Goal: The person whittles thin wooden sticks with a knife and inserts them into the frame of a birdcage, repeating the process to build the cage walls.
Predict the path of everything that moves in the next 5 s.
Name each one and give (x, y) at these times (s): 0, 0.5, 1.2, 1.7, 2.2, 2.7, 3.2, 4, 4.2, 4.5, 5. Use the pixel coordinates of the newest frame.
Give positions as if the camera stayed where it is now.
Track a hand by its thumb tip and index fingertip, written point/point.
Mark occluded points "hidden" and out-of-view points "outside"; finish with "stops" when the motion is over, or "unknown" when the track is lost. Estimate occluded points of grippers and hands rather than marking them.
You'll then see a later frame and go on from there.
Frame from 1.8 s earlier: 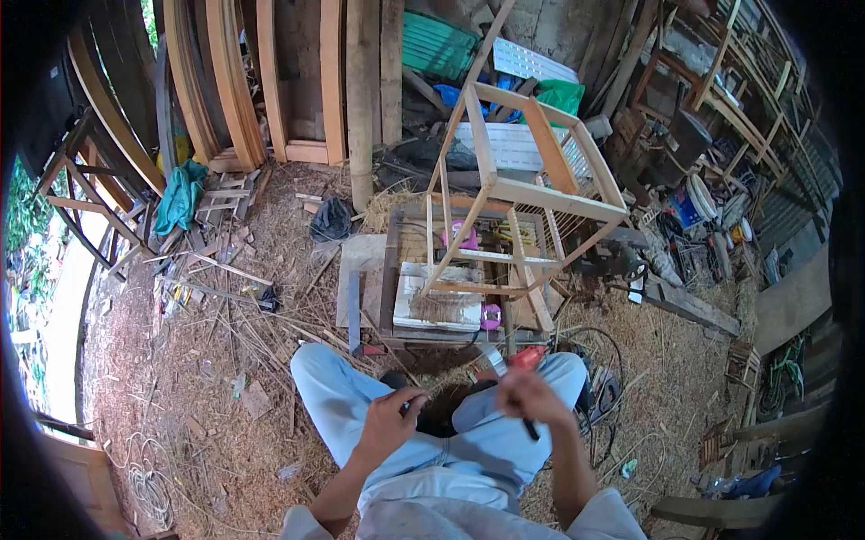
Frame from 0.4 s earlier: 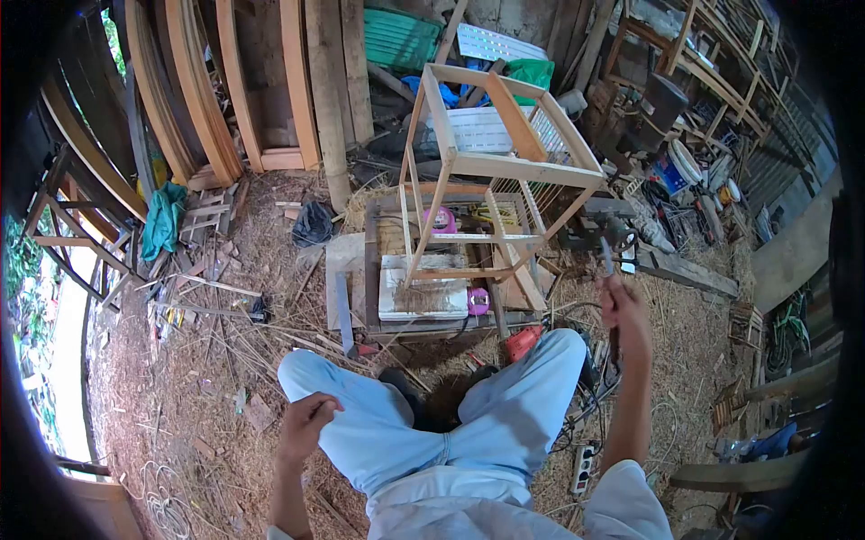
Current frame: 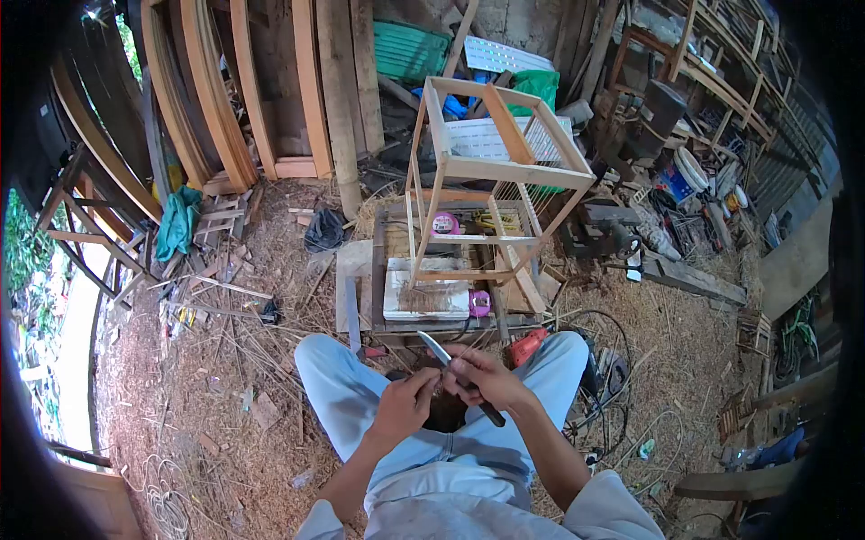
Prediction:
knife with black handle: (459, 375) (480, 370) (558, 318) (466, 378) (566, 329) (523, 350) (484, 365) (482, 362) (470, 365) (550, 325) (496, 351)
thin wooden stick: hidden (456, 372) (424, 348) (442, 376) (446, 364) (450, 352) (454, 372) (427, 347) (446, 355) (453, 358) (453, 363)
left hand: (433, 378)/(436, 372) (444, 385)/(446, 380) (365, 390)/(369, 385) (422, 385)/(425, 379) (380, 401)/(385, 401) (401, 382)/(406, 379) (416, 393)/(420, 392) (408, 362)/(413, 358) (421, 368)/(425, 364) (388, 394)/(392, 391) (418, 386)/(426, 377)
right hand: (454, 356)/(434, 353) (472, 355)/(451, 359) (556, 286)/(536, 300) (454, 365)/(441, 364) (561, 303)/(551, 305) (508, 324)/(494, 319) (472, 347)/(464, 360) (468, 351)/(454, 341) (456, 347)/(443, 350) (549, 294)/(539, 294) (487, 330)/(476, 339)

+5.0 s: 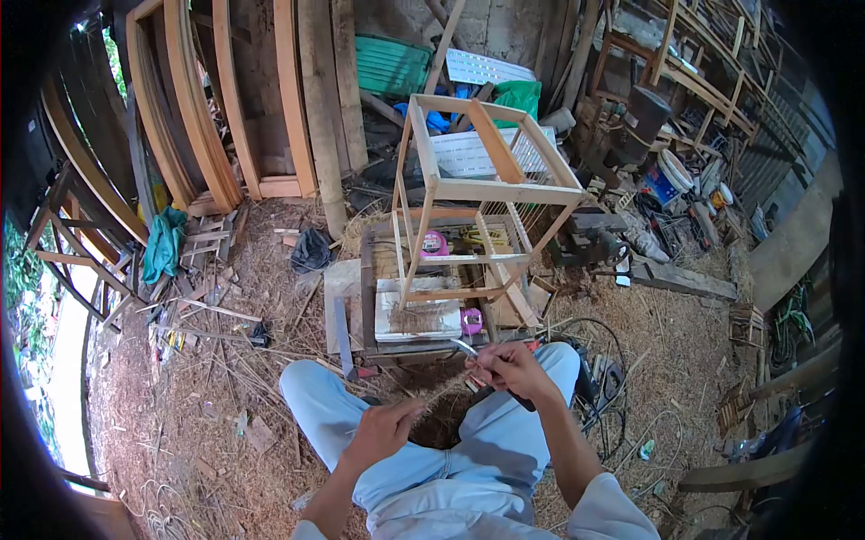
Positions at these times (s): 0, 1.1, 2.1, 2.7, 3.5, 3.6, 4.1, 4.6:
knife with black handle: (492, 370) (478, 369) (551, 355) (561, 330) (503, 354) (557, 320) (450, 363) (504, 342)
thin wooden stick: (449, 385) (433, 374) (391, 363) (383, 365) (435, 357) (406, 346) (421, 350) (427, 341)
left hand: (415, 409)/(423, 400) (405, 404)/(409, 398) (372, 396)/(374, 394) (358, 395)/(366, 382) (372, 392)/(382, 378) (343, 384)/(348, 376) (383, 376)/(390, 360) (360, 370)/(368, 360)
right hand: (482, 350)/(471, 359) (467, 343)/(447, 339) (533, 321)/(523, 328) (560, 293)/(545, 301) (495, 316)/(484, 317) (549, 288)/(536, 291) (439, 336)/(421, 338) (488, 310)/(480, 309)

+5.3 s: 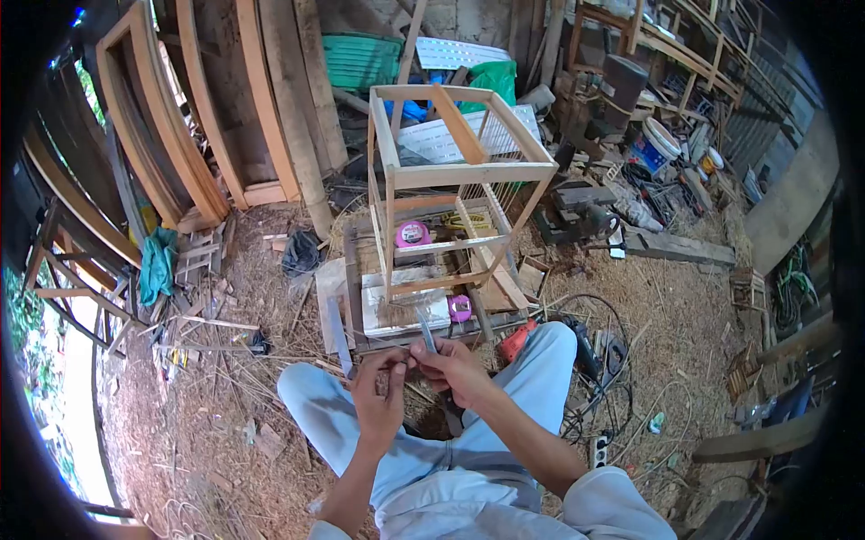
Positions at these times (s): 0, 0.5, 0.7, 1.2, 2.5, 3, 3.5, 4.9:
knife with black handle: (439, 371) (426, 374) (425, 377) (468, 348) (498, 354) (481, 380) (449, 396) (485, 383)
thin wooden stick: (409, 356) (388, 360) (380, 353) (365, 289) (467, 347) (436, 401) (421, 401) (451, 392)
left hand: (402, 363)/(389, 347) (379, 356)/(370, 345) (391, 359)/(386, 348) (406, 321)/(406, 312) (451, 358)/(450, 354) (403, 429)/(399, 425) (403, 418)/(399, 413) (418, 413)/(417, 408)
right hand: (419, 341)/(413, 354) (400, 362)/(396, 363) (400, 364)/(396, 365) (449, 325)/(446, 324) (486, 334)/(468, 335) (467, 360)/(460, 371) (436, 383)/(432, 396) (469, 369)/(457, 379)

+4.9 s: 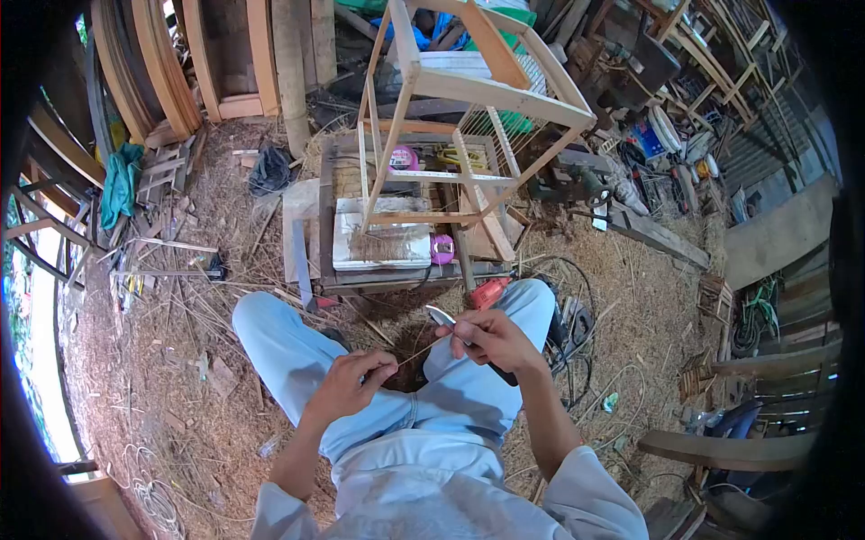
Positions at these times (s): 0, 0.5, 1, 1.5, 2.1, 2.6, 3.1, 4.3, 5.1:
knife with black handle: (470, 342) (485, 337) (607, 285) (434, 357) (425, 361) (476, 333) (452, 340) (460, 353) (471, 321)
thin wooden stick: (430, 347) (422, 346) (411, 341) (400, 337) (421, 346) (427, 344) (413, 351) (426, 347) (427, 329)
left hand: (390, 367)/(390, 360) (372, 371)/(371, 366) (301, 369)/(301, 366) (387, 352)/(384, 345) (400, 363)/(398, 357) (378, 381)/(376, 376) (377, 379)/(376, 375) (398, 364)/(403, 354) (360, 372)/(364, 366)
right hand: (455, 323)/(439, 333) (470, 310)/(458, 322) (624, 246)/(603, 254) (424, 333)/(403, 329) (409, 351)/(393, 340) (462, 313)/(449, 320) (437, 324)/(429, 334) (450, 334)/(438, 339) (467, 294)/(449, 291)

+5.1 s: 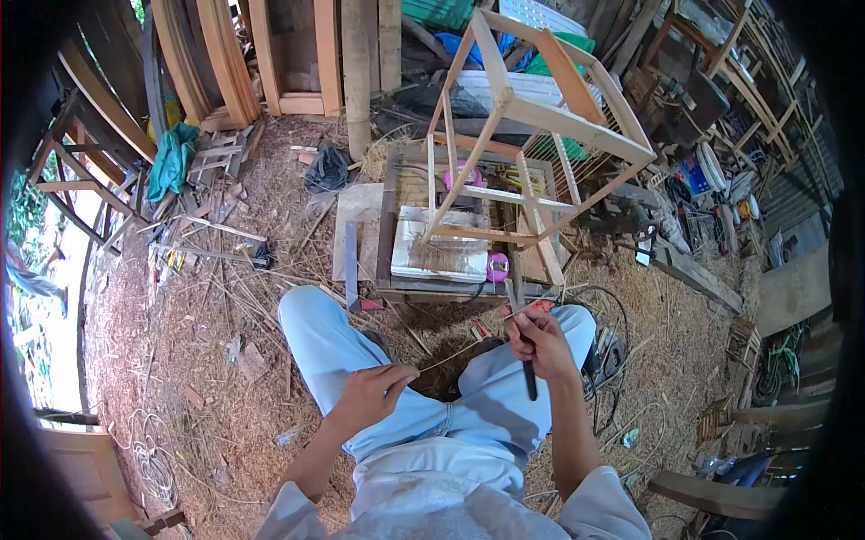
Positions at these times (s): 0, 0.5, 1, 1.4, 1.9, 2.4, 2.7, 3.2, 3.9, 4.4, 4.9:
knife with black handle: (522, 337) (584, 333) (492, 354) (561, 336) (503, 361) (527, 346) (525, 340) (500, 355) (540, 343) (576, 325) (506, 343)
thin wooden stick: (480, 340) (452, 328) (461, 348) (487, 351) (450, 345) (482, 352) (481, 346) (439, 341) (463, 321) (457, 318) (463, 340)
left hand: (408, 374)/(413, 369) (373, 368)/(376, 363) (430, 362)/(433, 357) (400, 381)/(404, 379) (423, 356)/(426, 351) (421, 378)/(424, 377) (417, 376)/(420, 375) (407, 361)/(409, 356) (393, 356)/(396, 351) (379, 361)/(383, 355) (415, 358)/(423, 350)
right hand: (522, 312)/(505, 307) (589, 301)/(569, 303) (484, 334)/(466, 342) (555, 310)/(542, 316) (489, 345)/(472, 319) (515, 326)/(502, 336) (517, 319)/(507, 324) (490, 332)/(473, 327) (531, 323)/(521, 308) (585, 284)/(563, 301) (498, 314)/(482, 324)

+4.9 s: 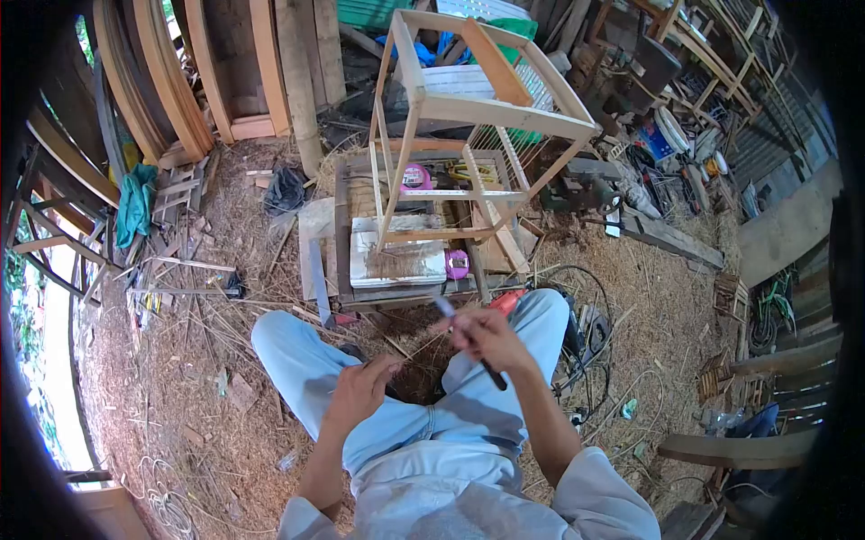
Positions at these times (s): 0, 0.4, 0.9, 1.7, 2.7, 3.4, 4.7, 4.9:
knife with black handle: (470, 342) (500, 328) (465, 352) (477, 335) (495, 326) (488, 334) (486, 322) (445, 332)
thin wooden stick: (427, 344) (436, 347) (403, 347) (429, 343) (419, 332) (429, 325) (412, 300) (389, 294)
left hand: (385, 368)/(390, 359) (375, 382)/(382, 375) (374, 368)/(377, 361) (384, 371)/(387, 365) (358, 361)/(363, 356) (371, 351)/(380, 340) (288, 312)/(287, 303) (379, 327)/(373, 312)
right hand: (457, 314)/(443, 326) (487, 304)/(475, 315) (452, 332)/(437, 330) (472, 303)/(458, 311) (487, 292)/(471, 301) (475, 300)/(458, 308) (465, 306)/(457, 310) (423, 310)/(416, 311)

